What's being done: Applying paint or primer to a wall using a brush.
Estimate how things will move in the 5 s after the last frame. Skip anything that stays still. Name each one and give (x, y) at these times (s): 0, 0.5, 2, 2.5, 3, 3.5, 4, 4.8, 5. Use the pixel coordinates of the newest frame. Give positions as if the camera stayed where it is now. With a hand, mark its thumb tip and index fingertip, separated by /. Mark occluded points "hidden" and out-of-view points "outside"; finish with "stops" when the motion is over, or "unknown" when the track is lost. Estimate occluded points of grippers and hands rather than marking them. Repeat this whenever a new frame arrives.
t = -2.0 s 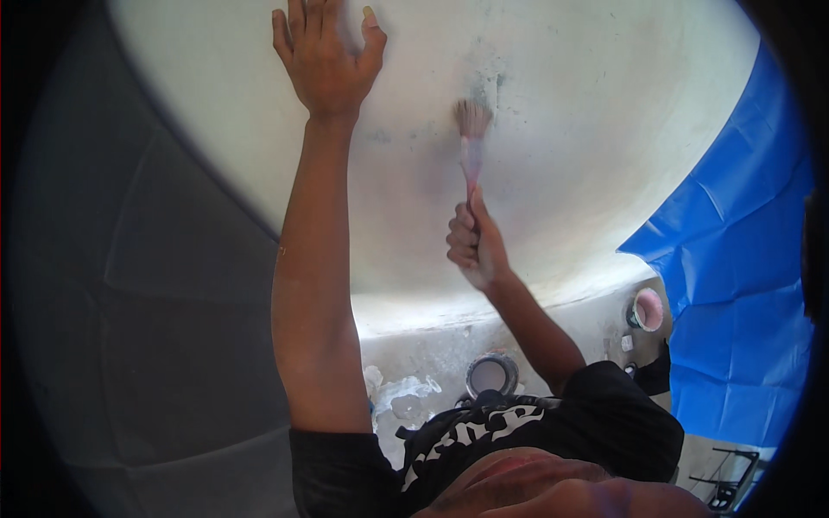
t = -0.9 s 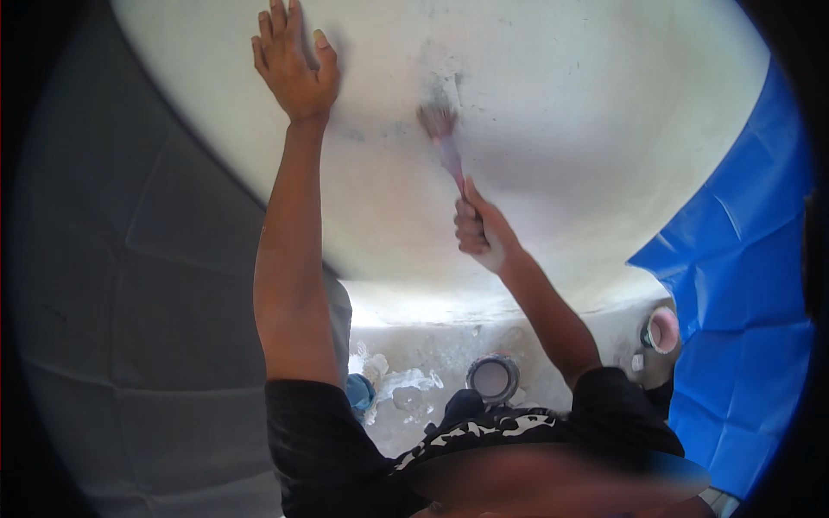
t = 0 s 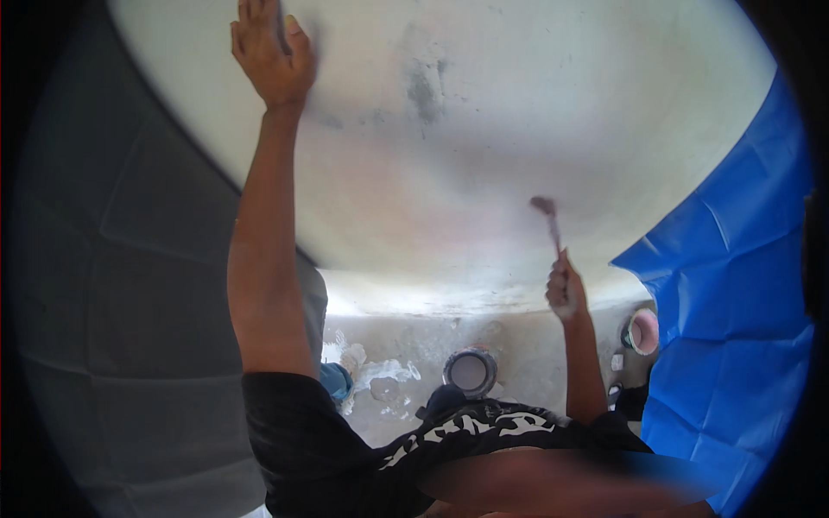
paintbrush with pink handle: (554, 233) (517, 202) (474, 234) (420, 221) (424, 188) (469, 118) (445, 219) (444, 184) (442, 144)
left hand: (285, 15)/outside (300, 15)/outside (299, 14)/outside (305, 12)/outside (296, 19)/outside (305, 15)/outside (301, 18)/outside (300, 17)/outside (292, 22)/outside
right hand: (568, 247)/(564, 269) (510, 218)/(490, 240) (485, 243)/(491, 257) (431, 227)/(439, 255) (437, 210)/(438, 239) (467, 155)/(471, 192) (453, 227)/(443, 258) (453, 201)/(444, 237) (452, 164)/(438, 203)

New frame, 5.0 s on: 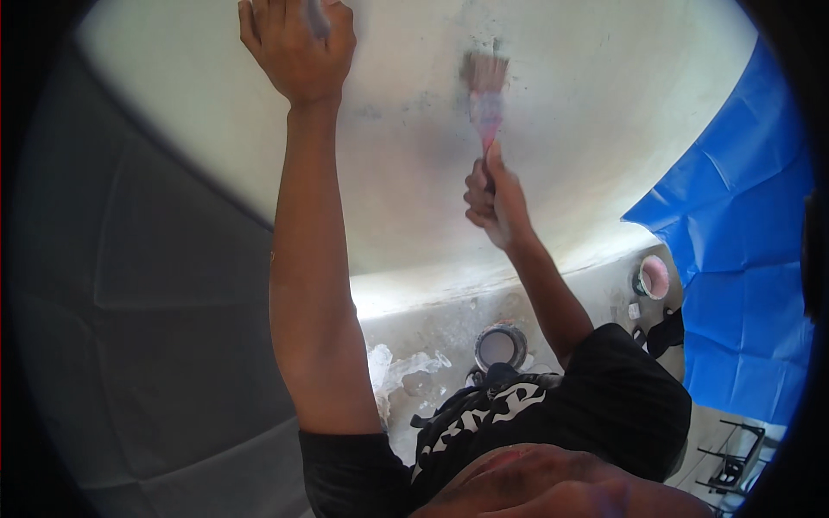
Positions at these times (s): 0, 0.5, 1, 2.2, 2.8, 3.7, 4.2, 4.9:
paintbrush with pink handle: (487, 126) (509, 131) (523, 134) (482, 138) (461, 210) (573, 163) (492, 232) (597, 156)
right hand: (501, 146)/(490, 187) (519, 149)/(508, 191) (516, 161)/(514, 171) (492, 173)/(477, 198) (470, 218)/(467, 238) (583, 184)/(579, 193) (505, 235)/(504, 251) (605, 167)/(593, 180)

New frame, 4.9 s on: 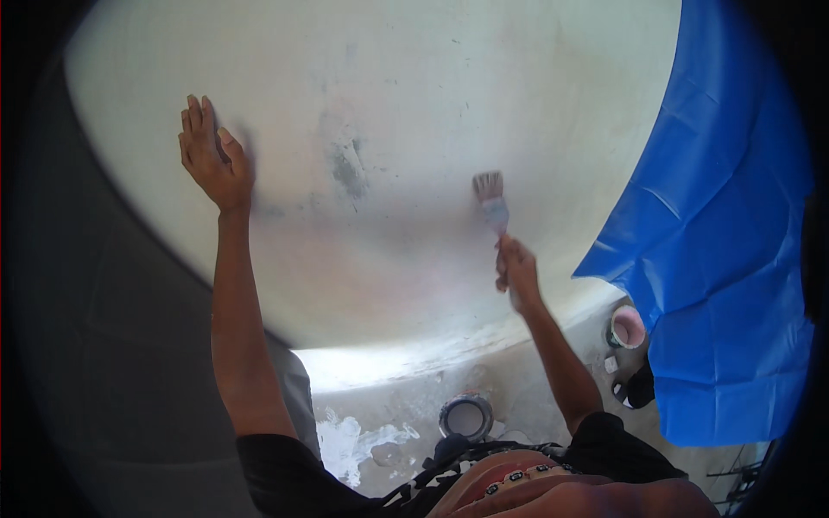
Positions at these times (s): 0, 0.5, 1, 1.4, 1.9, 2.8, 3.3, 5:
paintbrush with pink handle: (497, 221) (470, 40) (420, 24) (376, 13) outside outside outside hidden
left hand: (222, 131)/(205, 99) (223, 131)/(204, 100) (233, 131)/(209, 102) (243, 130)/(215, 99) unknown
right hand: (507, 231)/(497, 246) (491, 48)/(468, 64) outside (394, 49)/(391, 26) outside outside outside outside

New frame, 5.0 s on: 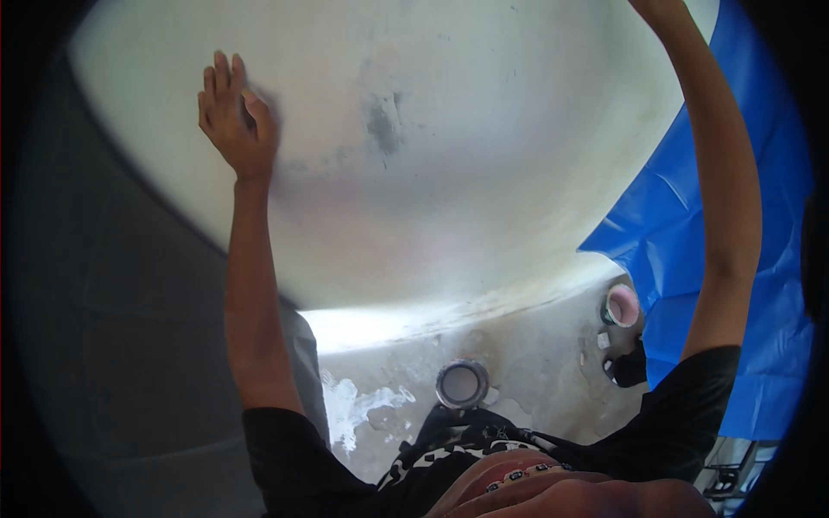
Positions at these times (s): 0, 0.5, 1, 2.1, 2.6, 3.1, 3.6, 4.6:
paintbrush with pink handle: hidden (535, 165) hidden hidden (436, 263) (358, 118) (351, 256) (381, 107)
right hand: outside (565, 180)/(558, 160) unknown

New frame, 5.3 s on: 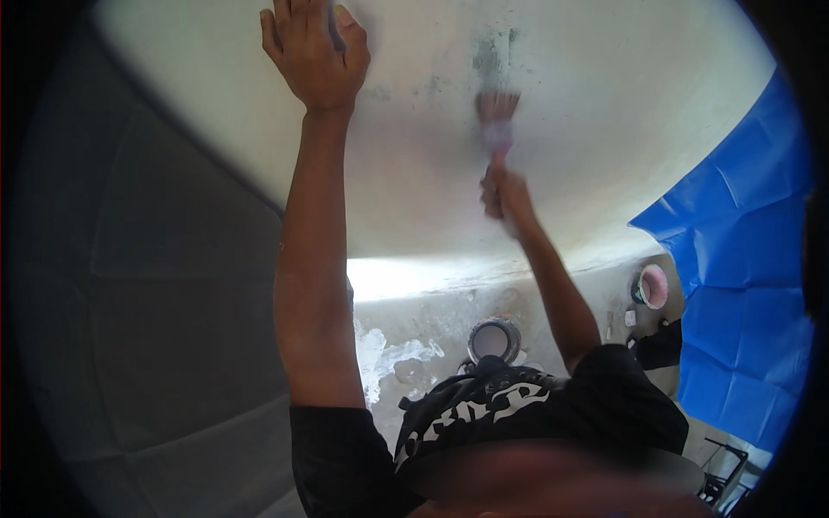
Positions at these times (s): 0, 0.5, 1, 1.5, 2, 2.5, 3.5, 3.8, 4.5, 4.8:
paintbrush with pink handle: (499, 146) (484, 173) (483, 192) (550, 53) (506, 103) (532, 175) (514, 277) (528, 342) (524, 374) (513, 367)
left hand: (336, 9)/outside (337, 7)/outside (349, 13)/outside (338, 15)/outside (337, 26)/outside (343, 30)/outside (306, 76)/(274, 51) (433, 279)/(424, 266) (481, 385)/(482, 392) (490, 383)/(493, 389)
right hand: (496, 160)/(496, 191) (503, 178)/(516, 197) (493, 206)/(497, 228) (556, 75)/(558, 105) (528, 113)/(533, 144) (534, 180)/(526, 208) (519, 282)/(509, 297) (532, 345)/(526, 358) (523, 379)/(524, 387) (514, 372)/(518, 375)

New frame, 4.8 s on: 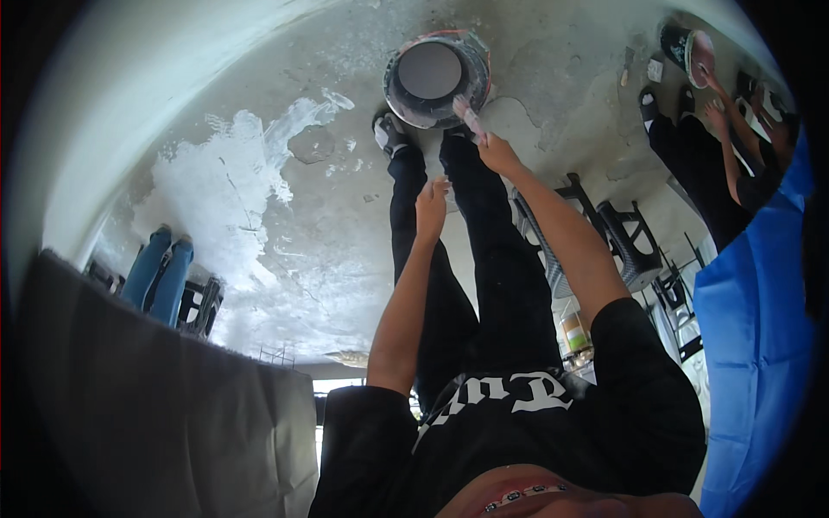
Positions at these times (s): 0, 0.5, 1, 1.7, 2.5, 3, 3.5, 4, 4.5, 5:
paintbrush with pink handle: (474, 124) (460, 75) (442, 79) (462, 84) (434, 92) (438, 93) (434, 101) (446, 85) (439, 93) (436, 101)
left hand: (436, 176)/(444, 177) (405, 174)/(419, 170) (425, 163)/(438, 163) (443, 160)/(449, 163) (439, 166)/(453, 174) (441, 144)/(452, 154) (438, 171)/(452, 182) (414, 230)/(420, 249) (424, 220)/(444, 217) (427, 214)/(453, 208)
right hand: (478, 137)/(484, 139) (459, 87)/(468, 89) (434, 91)/(446, 88) (459, 84)/(455, 89) (433, 94)/(442, 102) (439, 93)/(447, 100) (436, 100)/(445, 106) (445, 93)/(453, 96) (441, 99)/(447, 100) (436, 104)/(443, 104)

